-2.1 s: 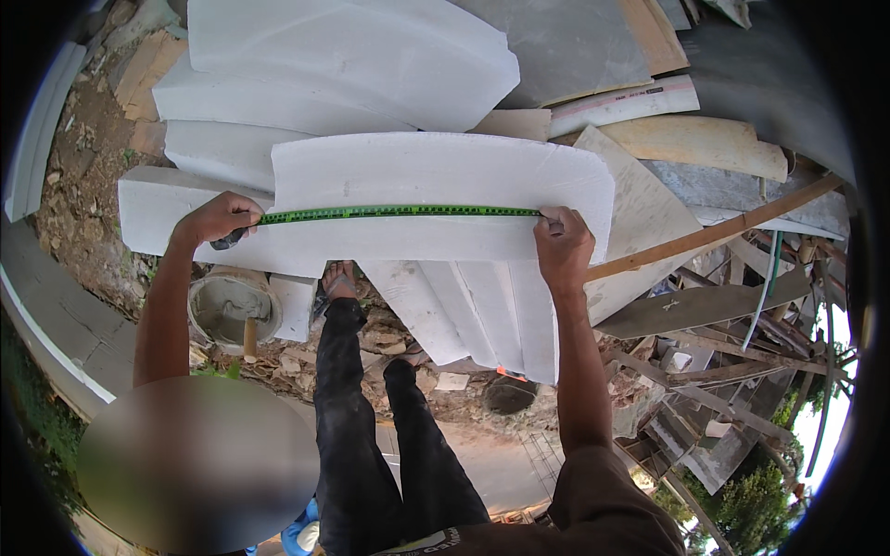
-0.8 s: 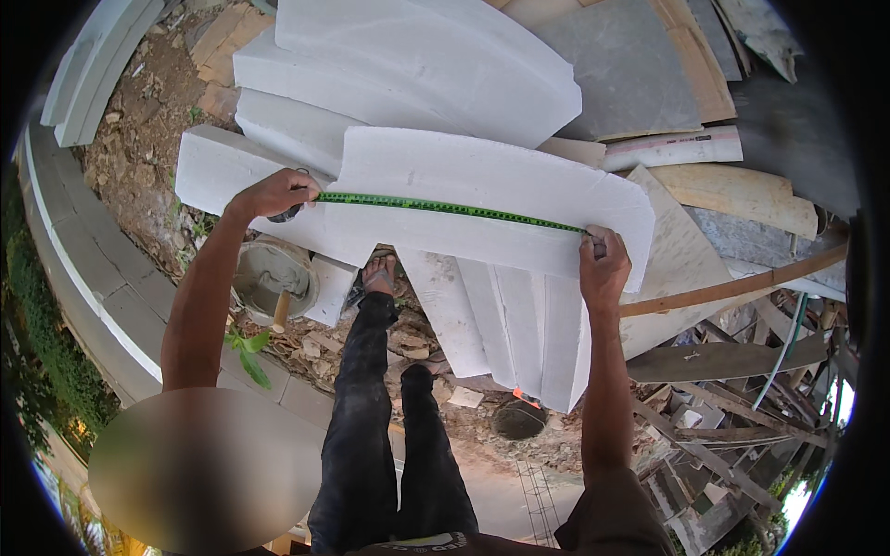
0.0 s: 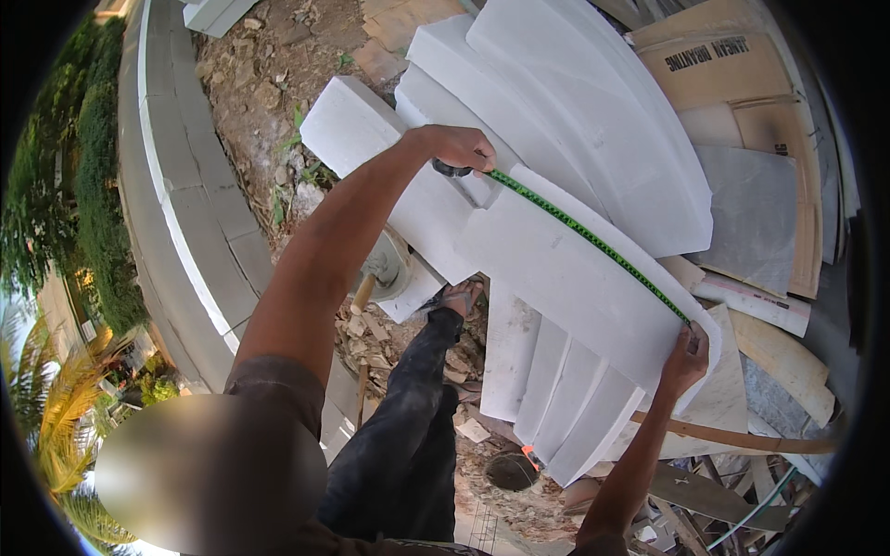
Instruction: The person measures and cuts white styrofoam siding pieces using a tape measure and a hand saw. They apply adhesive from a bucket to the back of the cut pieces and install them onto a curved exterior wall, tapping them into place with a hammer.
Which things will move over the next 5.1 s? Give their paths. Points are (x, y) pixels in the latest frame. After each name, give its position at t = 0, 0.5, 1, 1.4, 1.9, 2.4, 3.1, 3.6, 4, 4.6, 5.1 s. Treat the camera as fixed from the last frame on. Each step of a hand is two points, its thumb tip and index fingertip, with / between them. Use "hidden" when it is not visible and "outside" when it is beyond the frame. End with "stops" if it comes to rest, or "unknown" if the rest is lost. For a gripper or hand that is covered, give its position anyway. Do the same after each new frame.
tape measure with green blade: (452, 165) (456, 157) (463, 157) (444, 208) (399, 389) (428, 440) (377, 253) (404, 167) (405, 179) (427, 208) (427, 208)
hand saw with orange handle: (531, 455) (531, 455) (531, 455) (531, 455) (531, 455) (531, 455) (522, 448) (475, 482) (507, 533) (611, 441) (610, 429)
left hand: (483, 170)/(480, 173) (484, 158)/(476, 163) (483, 154)/(471, 159) (431, 222)/(428, 219) (398, 402)/(388, 391) (441, 461)/(436, 452) (398, 256)/(391, 239) (413, 181)/(408, 150) (405, 154)/(393, 131) (664, 315)/(674, 284) (665, 320)/(674, 286)
right hand: (686, 329)/(692, 323) (686, 320)/(693, 313) (688, 319)/(691, 310) (666, 381)/(674, 367) (544, 466)/(552, 457) (531, 463)/(529, 455) (535, 451)/(528, 451) (470, 510)/(474, 511) (488, 554)/(479, 554) (573, 480)/(596, 471) (570, 463)/(596, 453)

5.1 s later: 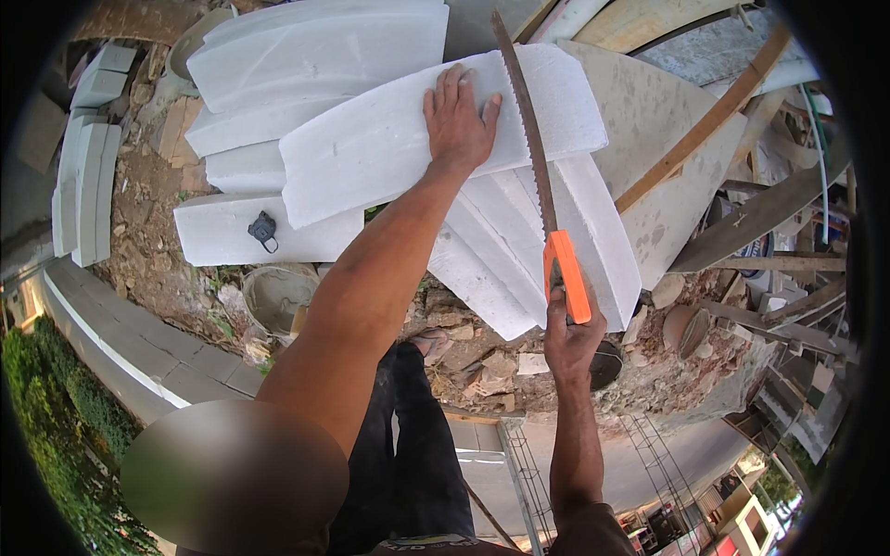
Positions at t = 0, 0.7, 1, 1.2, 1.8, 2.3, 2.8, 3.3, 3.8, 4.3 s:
hand saw with orange handle: (551, 222) (541, 220) (543, 220) (536, 204) (548, 258) (558, 266) (540, 158) (530, 126) (529, 120) (527, 144)
left hand: (494, 98)/(468, 72) (497, 95)/(470, 69) (490, 95)/(470, 75) (486, 95)/(470, 72) (483, 95)/(458, 68) (480, 86)/(456, 60) unknown
right hand: (558, 294)/(571, 259) (545, 299)/(563, 260) (545, 296)/(563, 257) (542, 287)/(561, 245) (548, 331)/(566, 289) (572, 340)/(579, 308) (554, 239)/(561, 198) (550, 216)/(559, 176) (547, 214)/(553, 176) (548, 238)/(553, 197)

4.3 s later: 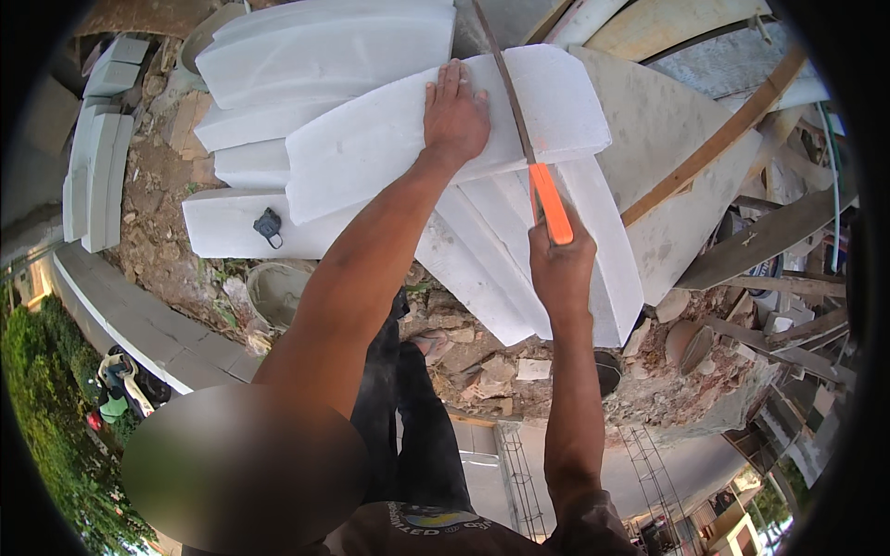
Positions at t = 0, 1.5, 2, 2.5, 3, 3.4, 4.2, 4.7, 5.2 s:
tape measure with green blade: (267, 224) (267, 224) (267, 224) (267, 224) (267, 224) (267, 224) (267, 224) (281, 230) (289, 248)
hand saw with orange handle: (530, 156) (548, 239) (537, 129) (589, 399) (611, 285) (599, 280) stops
long white foam block: (439, 128) (439, 128) (439, 128) (439, 128) (443, 127) (442, 134) (420, 153) (446, 146) (406, 130)
right hand: (545, 253)/(554, 211) (546, 298)/(559, 260) (534, 195)/(546, 166) (577, 451)/(596, 427) (575, 338)/(607, 307) (613, 158)/(623, 153) (553, 41)/(605, 60) (565, 18)/(585, 25) (394, 211)/(393, 204)

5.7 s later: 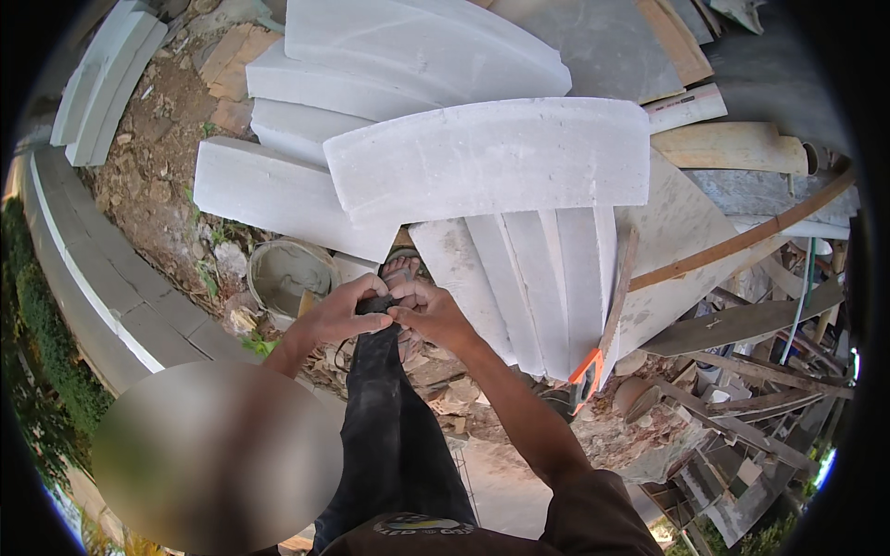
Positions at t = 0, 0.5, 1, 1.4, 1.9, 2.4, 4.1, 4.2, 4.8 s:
tape measure with green blade: (374, 304) (367, 288) (342, 283) (384, 278) (292, 203) (293, 182) (295, 176) stops
left hand: (387, 319)/(388, 299) (377, 300)/(387, 260) (352, 293)/(357, 249) (393, 289)/(401, 244) (314, 204)/(324, 194) (323, 163)/(326, 169) (327, 156)/(333, 154) stops
right hand: (391, 308)/(396, 304) (454, 230)/(463, 208) (444, 285)/(434, 265) (394, 280)/(397, 277) (529, 144)/(538, 140) (551, 127)/(556, 114) (596, 115)/(605, 107) stops

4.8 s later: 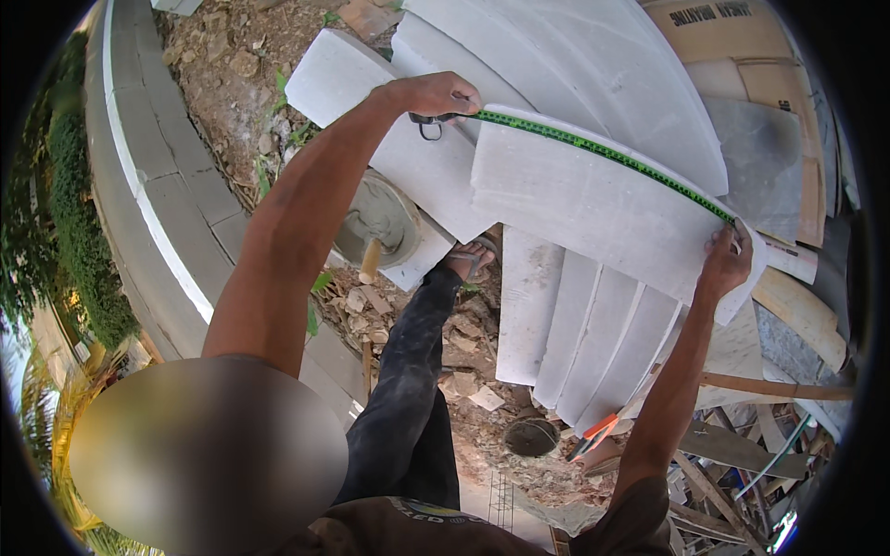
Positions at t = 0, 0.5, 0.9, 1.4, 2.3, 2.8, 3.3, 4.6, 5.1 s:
tape measure with green blade: (434, 115) (433, 114) (431, 115) (428, 139) (421, 176) (376, 283) (443, 288) hidden hidden
left hand: (475, 110)/(474, 114) (473, 108)/(473, 113) (470, 107)/(469, 112) (467, 132)/(462, 137) (455, 168)/(449, 173) (389, 288)/(392, 287) (447, 297)/(451, 290) unknown
right hand: (728, 225)/(735, 219) (731, 222)/(740, 216) (730, 220)/(737, 213) (715, 251)/(723, 243) (689, 288)/(697, 279) (661, 340)/(668, 325) (515, 309)/(518, 292) (693, 218)/(717, 204) (689, 215)/(708, 201)

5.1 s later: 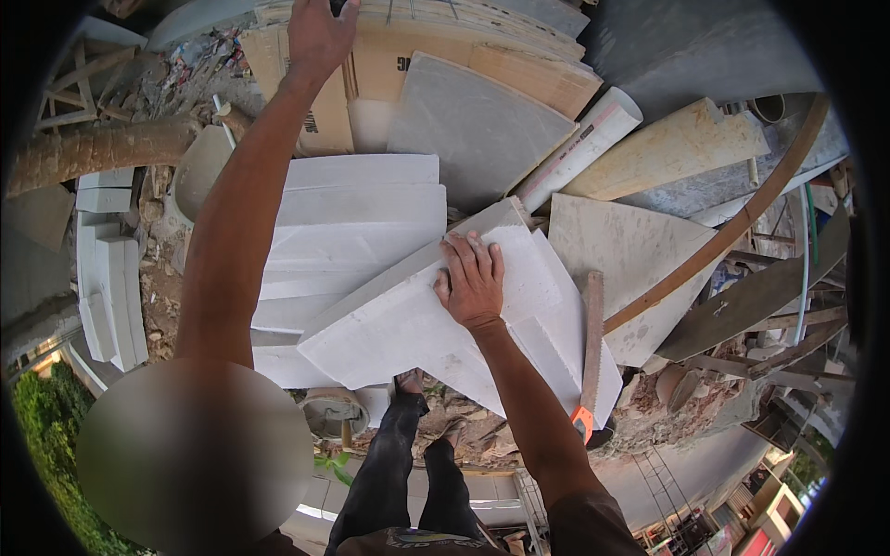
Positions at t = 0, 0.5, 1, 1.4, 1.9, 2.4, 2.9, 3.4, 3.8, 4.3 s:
hand saw with orange handle: (590, 389) (590, 389) (588, 384) (603, 383) (502, 310) (506, 308) (517, 323) (527, 326) (526, 338) (526, 347)
long white foam block: (424, 303) (434, 290) (425, 275) (419, 278) (422, 286) stops
left hand: (345, 1)/outside (418, 280)/(406, 258) (419, 263)/(399, 243) (418, 255)/(400, 236) (434, 245)/(412, 235) (436, 240)/(410, 232) (427, 243)/(414, 235) (430, 239)/(407, 233) (427, 240)/(405, 234) (405, 237)/(392, 229)
right hand: (439, 272)/(440, 245) (531, 321)/(547, 298) (563, 426)/(580, 419) (592, 430)/(603, 427) (516, 375)/(526, 349) (518, 375)/(523, 348) (531, 387)/(533, 361) (535, 391)/(537, 365) (532, 391)/(538, 368) (537, 398)/(543, 374)

